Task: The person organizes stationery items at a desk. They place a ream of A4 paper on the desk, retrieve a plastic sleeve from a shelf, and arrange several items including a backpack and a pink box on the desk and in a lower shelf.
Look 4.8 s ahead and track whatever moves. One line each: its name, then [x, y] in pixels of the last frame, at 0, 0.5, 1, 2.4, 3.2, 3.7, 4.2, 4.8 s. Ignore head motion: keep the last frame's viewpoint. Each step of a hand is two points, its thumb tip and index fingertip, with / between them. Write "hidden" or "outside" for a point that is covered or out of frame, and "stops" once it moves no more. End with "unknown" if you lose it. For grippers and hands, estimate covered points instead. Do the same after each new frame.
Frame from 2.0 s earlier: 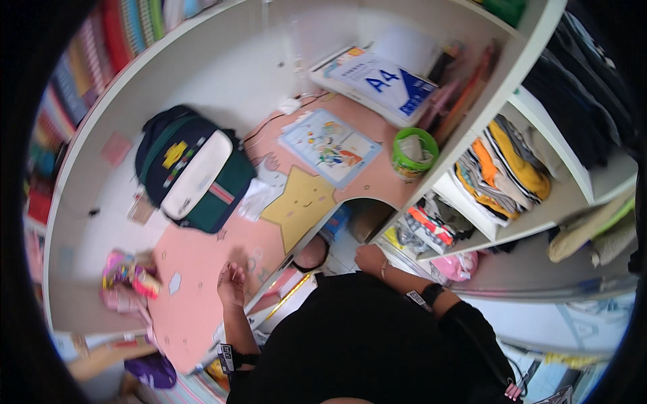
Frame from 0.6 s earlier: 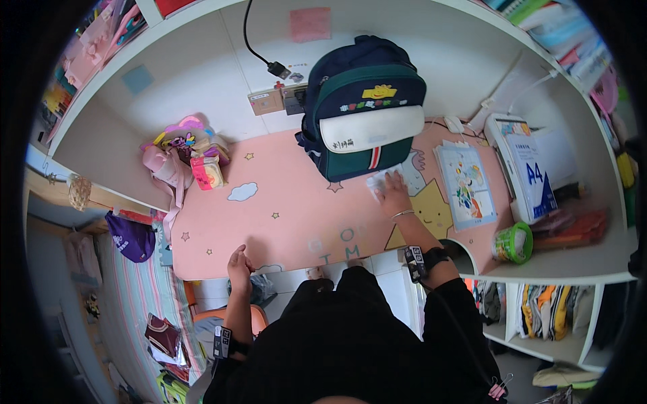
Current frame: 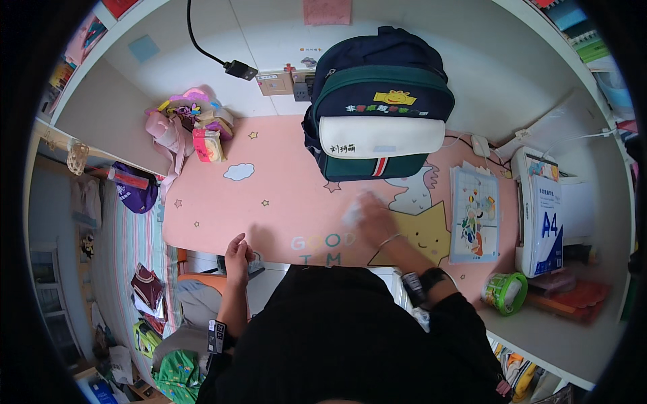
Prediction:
white wet wipe: [358, 209] [356, 220] [408, 231] [436, 155] [467, 139] [462, 140] [469, 144] [458, 145]
left hand: [243, 242]/[244, 235] [273, 220]/[271, 212] [309, 177]/[294, 165] [326, 171]/[322, 165] [317, 175]/[312, 169] [320, 173]/[319, 170] [314, 174]/[310, 169] [304, 180]/[298, 176]
right hand: [357, 220]/[356, 200] [357, 232]/[360, 208] [391, 241]/[409, 221] [425, 157]/[443, 148] [465, 146]/[470, 143] [456, 147]/[462, 139] [467, 149]/[470, 141] [455, 152]/[458, 143]

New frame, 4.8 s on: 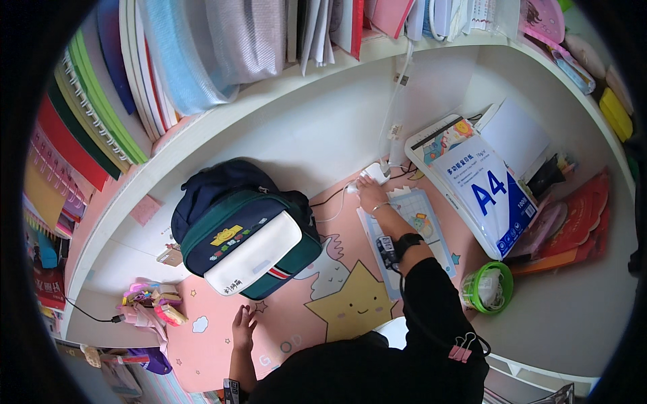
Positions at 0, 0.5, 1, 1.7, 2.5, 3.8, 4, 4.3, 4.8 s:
white wet wipe: [356, 186] [364, 172] [346, 185] [346, 206] [333, 203] [386, 314] [421, 318] [445, 293] [429, 305]
left hand: [244, 310]/[242, 306] [243, 310]/[243, 306] [244, 312]/[245, 307] [248, 310]/[248, 302] [260, 301]/[254, 288] [269, 290]/[262, 272] [264, 291]/[258, 277] [271, 296]/[268, 280] [268, 299]/[264, 284]
right hand: [359, 193]/[358, 181] [366, 173]/[369, 162] [348, 192]/[346, 183] [333, 220]/[344, 203] [329, 221]/[329, 205] [368, 327]/[388, 308] [397, 327]/[422, 311] [416, 296]/[443, 284] [404, 307]/[430, 297]

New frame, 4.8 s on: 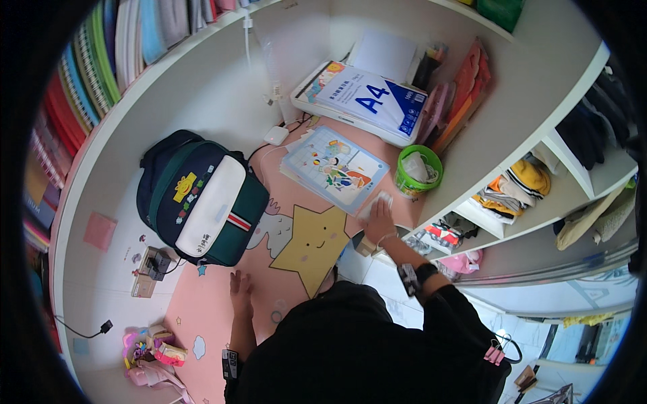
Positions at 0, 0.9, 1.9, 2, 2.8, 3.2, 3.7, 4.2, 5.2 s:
white wet wipe: [378, 204] [301, 250] [301, 250] [301, 250] [301, 250] [301, 250] hidden hidden hidden
stack of light blue illustrated sheets: [335, 169] [331, 168] [329, 165] [330, 165] [325, 173] [321, 195] [330, 223] [326, 235] [288, 256]
left hand: [244, 279]/[234, 272] [248, 281]/[244, 277] [250, 281]/[246, 278] [251, 281]/[246, 278] [248, 289]/[246, 285] [264, 269]/[264, 264] [302, 238]/[301, 234] [303, 250]/[289, 236] [278, 258]/[272, 244]
right hand: [360, 222]/[376, 203] [354, 157]/[368, 145] [361, 152]/[362, 142] [361, 152]/[362, 142] [358, 171]/[357, 163] [354, 199]/[350, 187] [368, 227]/[363, 211] [364, 218]/[366, 199] [286, 192]/[289, 182]

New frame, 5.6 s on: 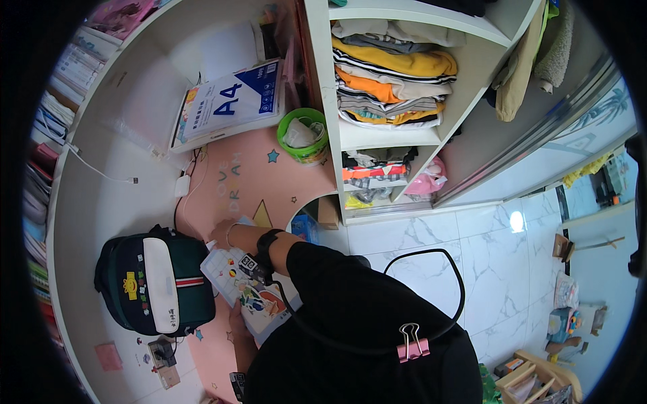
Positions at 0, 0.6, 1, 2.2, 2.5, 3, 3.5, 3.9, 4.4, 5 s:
stack of light blue illustrated sheets: [249, 286] [249, 288] [251, 284] [262, 276] [263, 277] [257, 276] [255, 270] [250, 257] [240, 243] [259, 192]
left hand: [237, 299]/[240, 289] [237, 298]/[239, 287] [240, 299]/[239, 287] [255, 290]/[246, 279] [257, 292]/[249, 282] [254, 291]/[245, 280] [253, 286]/[245, 276] [248, 278]/[239, 269] [245, 262]/[235, 256] [246, 273]/[241, 268]
right hand: [217, 248]/[215, 240] [216, 252]/[212, 244] [214, 246]/[205, 234] [231, 225]/[221, 214] [241, 221]/[232, 209] [242, 215]/[234, 202] [249, 242]/[243, 247] [274, 220]/[272, 211] [300, 229]/[294, 218] [297, 173]/[295, 162]

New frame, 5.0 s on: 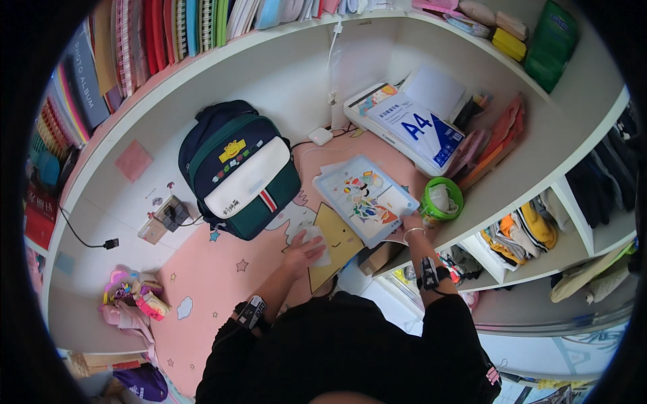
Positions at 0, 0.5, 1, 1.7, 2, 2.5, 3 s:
white wet wipe: [311, 245] [314, 246] [287, 247] [202, 341] [179, 367] [238, 316] [192, 328]
stack of light blue illustrated sheets: [366, 199] [356, 189] stops
left hand: [311, 240]/[306, 232] [256, 275]/[256, 268] [235, 343]/[233, 338] outside outside outside [228, 383]/[220, 382]
right hand: [400, 214]/[405, 206] [326, 245]/[329, 219] [287, 265]/[283, 237] unknown

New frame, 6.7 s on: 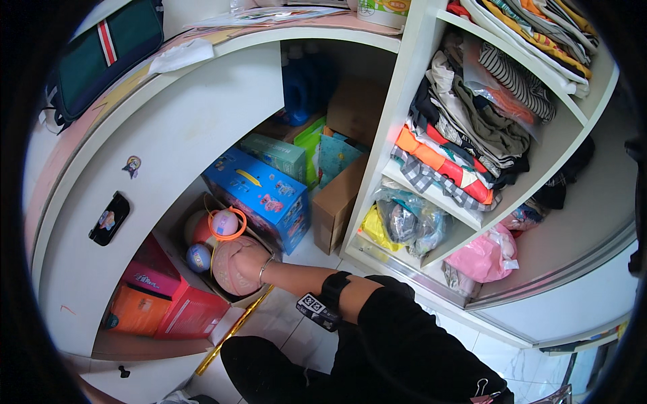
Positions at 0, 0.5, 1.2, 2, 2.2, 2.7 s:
right hand: [239, 259]/[238, 260] [218, 222]/[217, 225] [241, 214]/[236, 214] [284, 214]/[285, 215] [298, 206]/[304, 206] [318, 215]/[328, 214]

